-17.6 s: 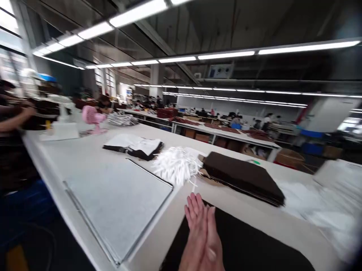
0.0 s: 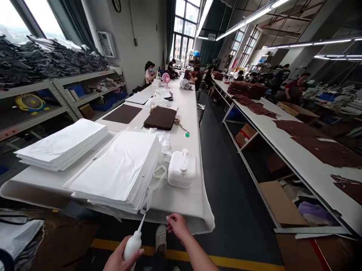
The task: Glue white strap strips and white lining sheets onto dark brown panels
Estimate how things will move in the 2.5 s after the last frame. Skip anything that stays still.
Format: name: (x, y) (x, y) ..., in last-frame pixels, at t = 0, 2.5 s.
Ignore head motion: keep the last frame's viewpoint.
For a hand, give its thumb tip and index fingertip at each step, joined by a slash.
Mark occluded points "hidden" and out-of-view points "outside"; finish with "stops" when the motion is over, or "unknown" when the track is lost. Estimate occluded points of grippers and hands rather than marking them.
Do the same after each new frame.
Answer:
right hand: (165, 216)/(168, 221) (156, 195)/(158, 197)

